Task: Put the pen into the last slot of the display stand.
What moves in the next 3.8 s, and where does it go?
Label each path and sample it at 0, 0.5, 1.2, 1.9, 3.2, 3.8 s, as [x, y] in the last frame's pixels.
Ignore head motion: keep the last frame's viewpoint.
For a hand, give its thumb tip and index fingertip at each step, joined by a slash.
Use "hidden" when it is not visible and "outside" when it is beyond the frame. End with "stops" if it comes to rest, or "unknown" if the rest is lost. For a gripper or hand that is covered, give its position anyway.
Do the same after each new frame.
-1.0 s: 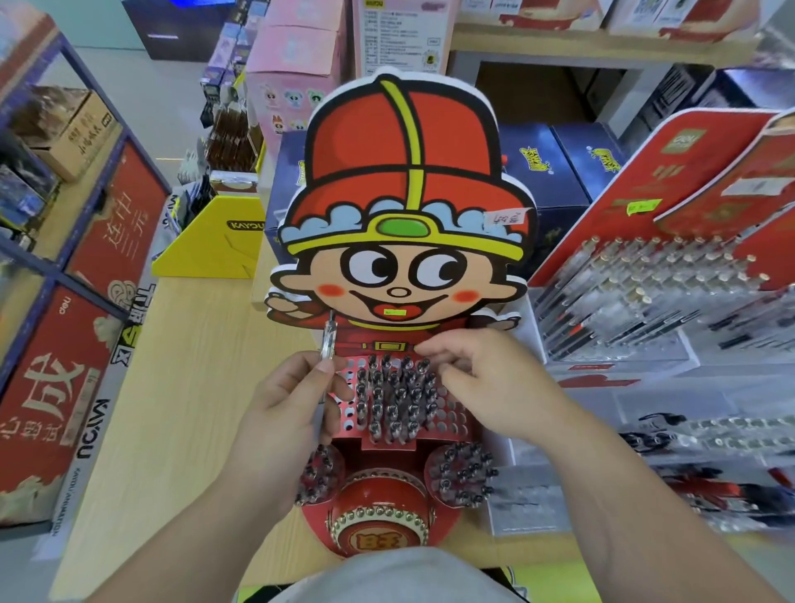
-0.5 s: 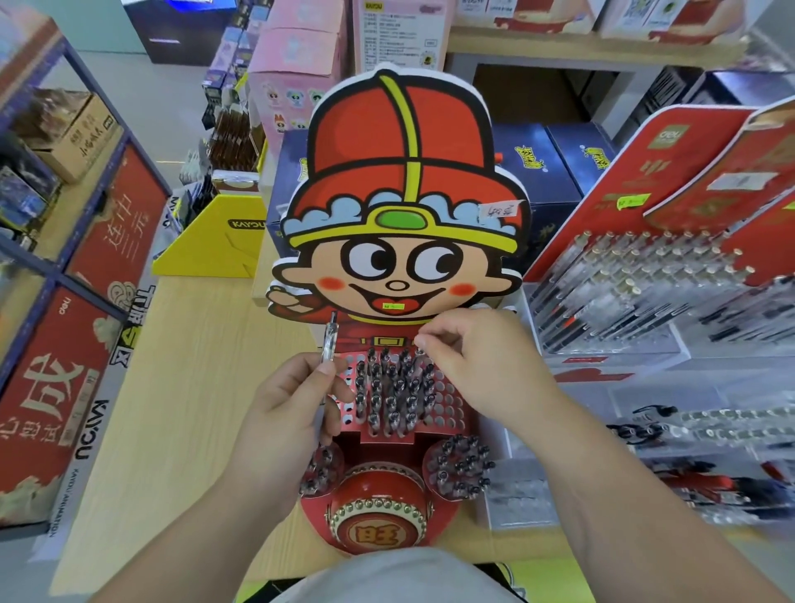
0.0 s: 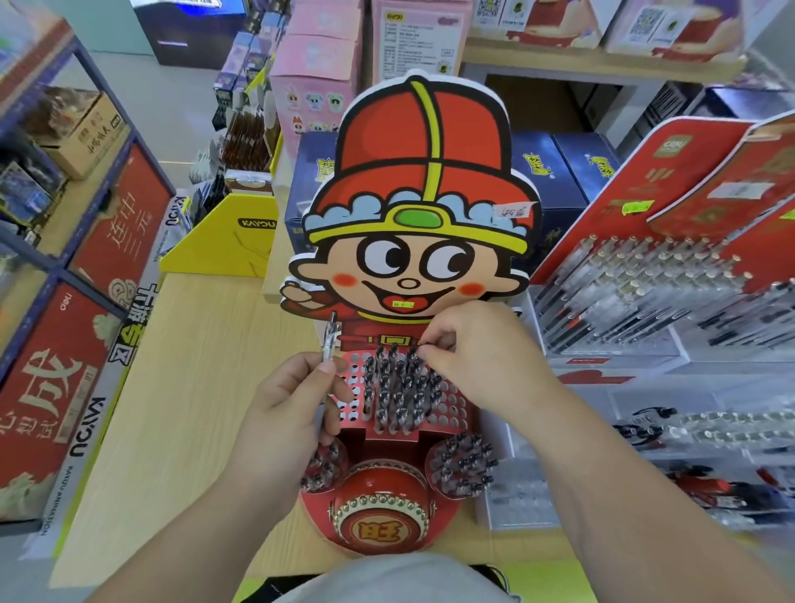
clear pen with black trim: [328, 361] [323, 362] [405, 358] [459, 365] [429, 365] [431, 367]
left hand: [328, 361]/[351, 368] [324, 364]/[344, 371] [408, 372]/[426, 373] [372, 371]/[383, 356] [379, 346]/[394, 347] [375, 354]/[385, 346]
right hand: [417, 343]/[418, 345] [420, 346]/[417, 343] [427, 326]/[422, 322] [478, 342]/[472, 328] [438, 356]/[434, 345] [444, 356]/[433, 337]

